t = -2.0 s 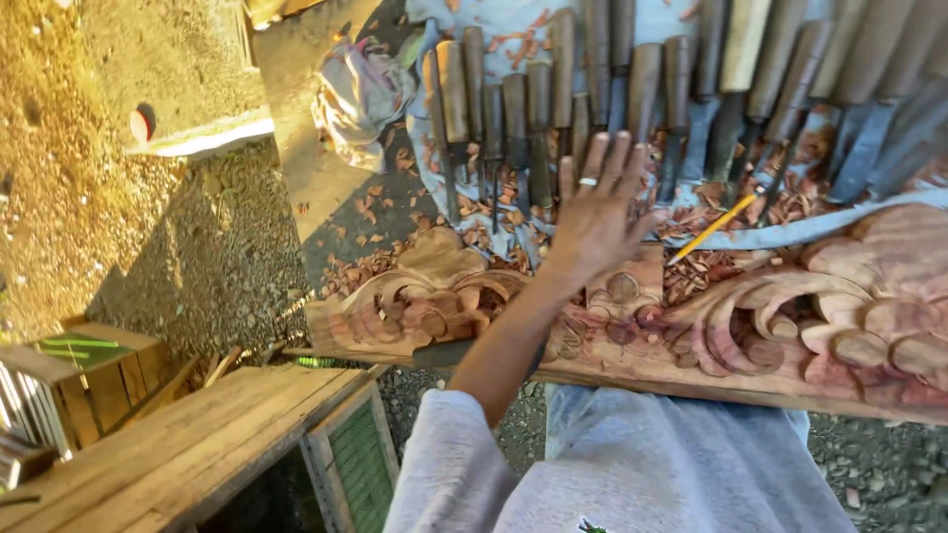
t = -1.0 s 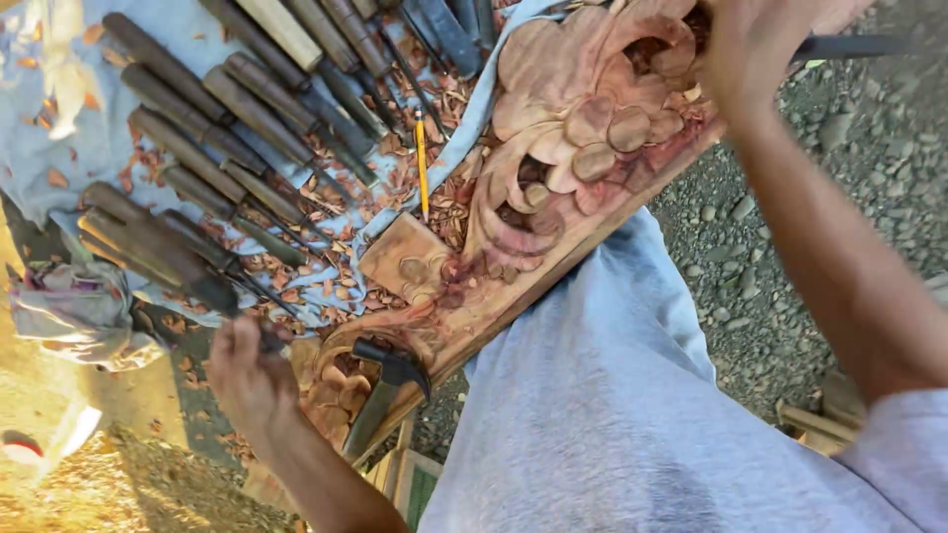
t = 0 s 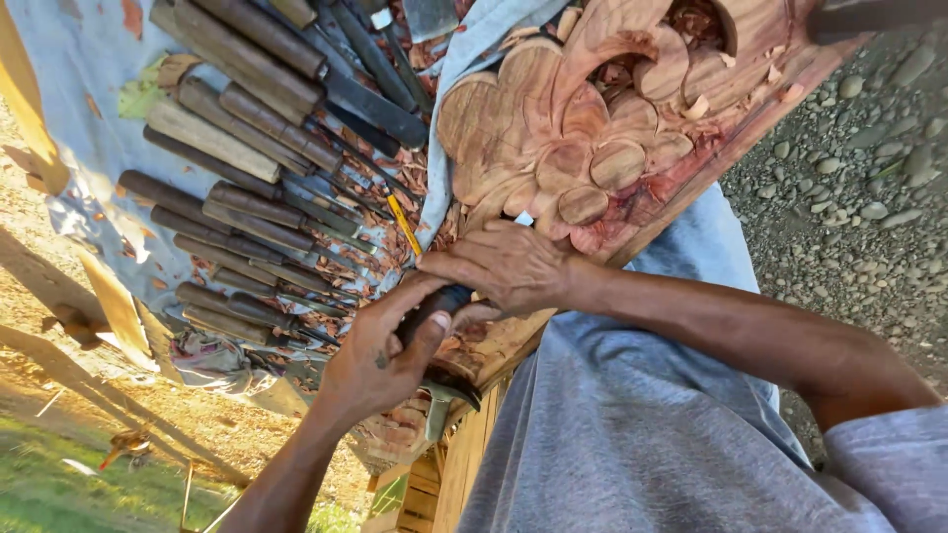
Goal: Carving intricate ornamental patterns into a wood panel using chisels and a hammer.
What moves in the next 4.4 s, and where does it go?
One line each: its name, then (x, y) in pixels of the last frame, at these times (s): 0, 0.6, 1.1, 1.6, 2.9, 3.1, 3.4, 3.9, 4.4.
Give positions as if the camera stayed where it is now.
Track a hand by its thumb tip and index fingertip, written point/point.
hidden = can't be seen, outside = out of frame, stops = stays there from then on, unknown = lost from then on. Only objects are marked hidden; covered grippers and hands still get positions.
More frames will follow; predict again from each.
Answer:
dark-handled flat chisel: (456, 296) (450, 286) (454, 279) (454, 279) (459, 209) (461, 232) (462, 301) (480, 313) (483, 306)
left hand: (444, 316)/(448, 283) (438, 299)/(446, 278) (441, 291)/(446, 267) (444, 287)/(448, 260) (426, 222)/(454, 208) (447, 280)/(480, 269) (449, 322)/(453, 283) (478, 330)/(469, 301) (478, 318)/(469, 297)
right hand: (458, 323)/(423, 259) (457, 317)/(412, 255) (450, 320)/(423, 251) (451, 312)/(436, 251) (435, 250)/(454, 173) (477, 273)/(477, 229) (463, 344)/(438, 273) (495, 350)/(439, 291) (494, 342)/(469, 292)

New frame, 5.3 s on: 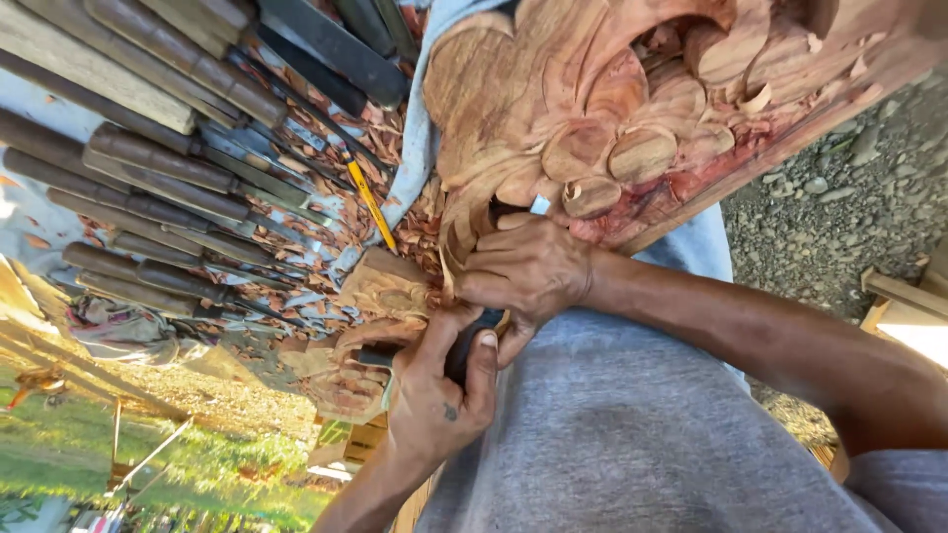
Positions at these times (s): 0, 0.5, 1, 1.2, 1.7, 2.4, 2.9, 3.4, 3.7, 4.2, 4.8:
dark-handled flat chisel: (490, 314) (491, 318) (474, 268) (478, 287) (498, 326) (496, 324) (501, 308) (495, 295) (496, 313) (488, 306) (497, 303)
left hand: (486, 335)/(479, 315) (484, 338)/(475, 304) (453, 281)/(459, 257) (473, 326)/(486, 298) (492, 348)/(483, 322) (492, 343)/(486, 321) (496, 334)/(489, 310) (486, 317)/(481, 296) (489, 330)/(482, 307) (482, 331)/(482, 301) (490, 326)/(483, 304)
right hand: (493, 373)/(478, 295) (499, 369)/(466, 288) (459, 316)/(454, 235) (472, 330)/(461, 244) (506, 366)/(464, 302) (499, 361)/(487, 306) (504, 351)/(495, 290) (492, 349)/(480, 271) (497, 357)/(479, 288) (483, 342)/(470, 271) (490, 350)/(491, 291)

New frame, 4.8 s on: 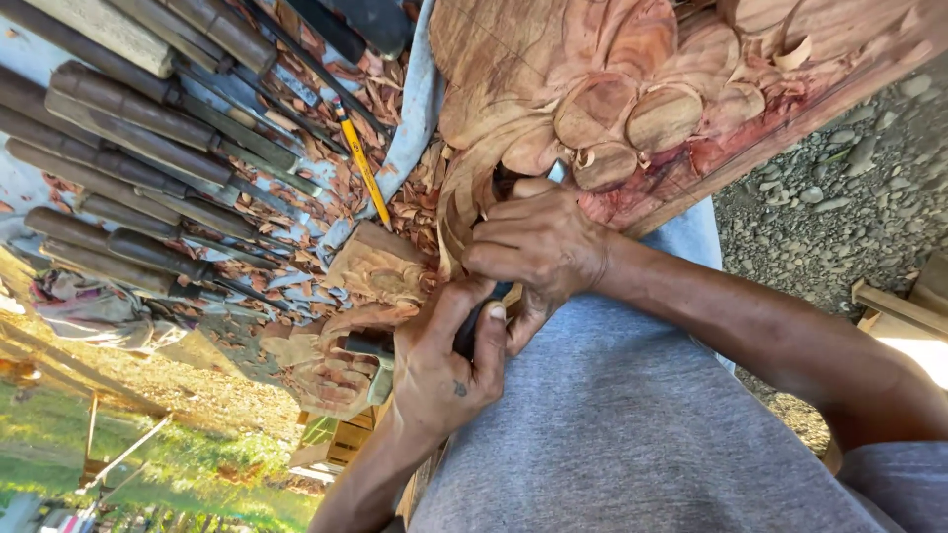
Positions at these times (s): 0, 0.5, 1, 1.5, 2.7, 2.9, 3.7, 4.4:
dark-handled flat chisel: (501, 289) (501, 302) (504, 302) (505, 295) (440, 271) (450, 266) (464, 259) (467, 271)
left hand: (493, 312)/(487, 288) (496, 322)/(489, 294) (499, 320)/(494, 287) (499, 313)/(496, 283) (424, 296)/(422, 266) (431, 285)/(430, 255) (450, 281)/(448, 251) (456, 285)/(456, 254)
right hand: (492, 338)/(495, 275) (501, 347)/(490, 279) (503, 347)/(493, 278) (500, 338)/(496, 268) (431, 316)/(399, 220) (429, 306)/(414, 222) (444, 296)/(434, 223) (457, 300)/(443, 223)

